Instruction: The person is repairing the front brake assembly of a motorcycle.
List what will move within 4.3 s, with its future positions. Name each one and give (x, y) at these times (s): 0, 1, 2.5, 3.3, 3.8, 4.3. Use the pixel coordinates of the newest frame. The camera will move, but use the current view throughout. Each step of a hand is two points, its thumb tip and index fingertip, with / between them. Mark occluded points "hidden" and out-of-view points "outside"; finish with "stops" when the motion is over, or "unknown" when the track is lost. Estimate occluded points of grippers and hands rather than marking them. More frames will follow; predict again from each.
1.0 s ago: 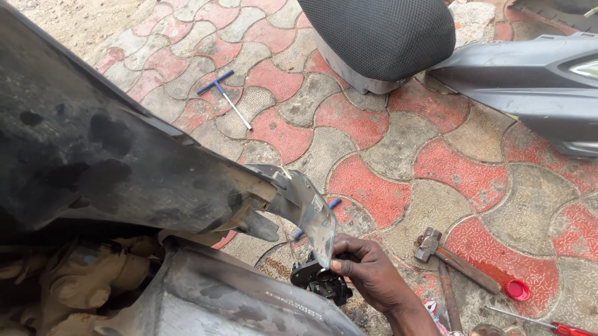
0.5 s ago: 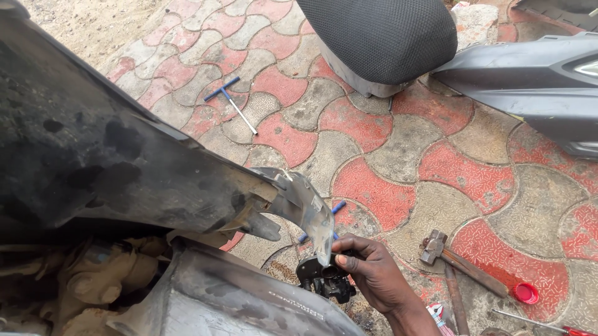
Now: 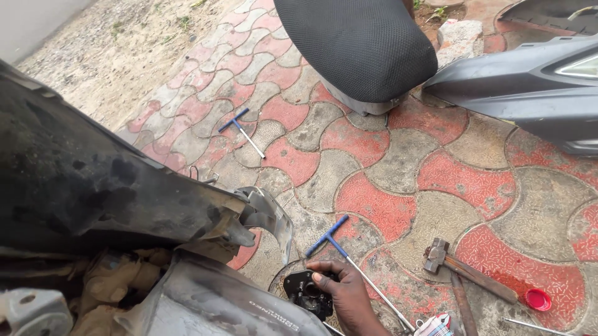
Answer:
black brake caliper: (309, 292) outside outside outside outside outside
red pliers with yellow bands: hidden hidden outside outside (408, 320) (407, 303)
left hand: (309, 283)/(304, 271) outside outside outside outside outside
right hand: (315, 278)/(311, 268) outside outside/(438, 335) outside unknown

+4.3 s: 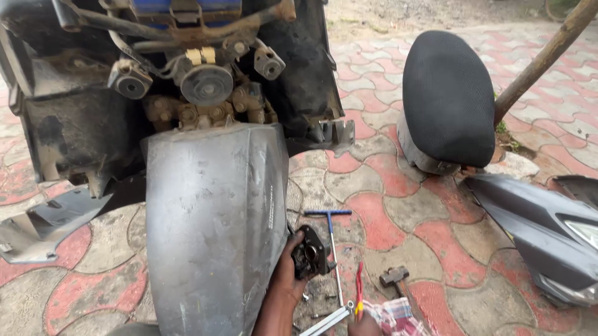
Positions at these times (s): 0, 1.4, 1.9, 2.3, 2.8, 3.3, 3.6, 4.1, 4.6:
black brake caliper: (309, 253) (326, 249) (323, 246) (320, 244) (318, 247) (323, 242) (329, 240) (329, 248) (326, 244)
red pliers with yellow bands: (359, 301) (333, 294) (343, 285) (333, 290) (325, 289) (327, 289) (332, 285) (340, 289) (336, 285)
left hand: (299, 234)/(308, 235) (317, 224)/(328, 228) (311, 225)/(317, 218) (309, 227)/(316, 223) (307, 230)/(317, 222) (309, 231)/(307, 229) (312, 227)/(309, 225) (319, 233)/(319, 223) (309, 230)/(298, 218)
right hand: (350, 320)/(360, 316) (337, 331)/(340, 329) (348, 334)/(344, 329) (341, 332)/(338, 330) (327, 330)/(327, 329) (321, 331)/(323, 330) (324, 327)/(325, 323) (342, 333)/(341, 326) (340, 330)/(336, 328)

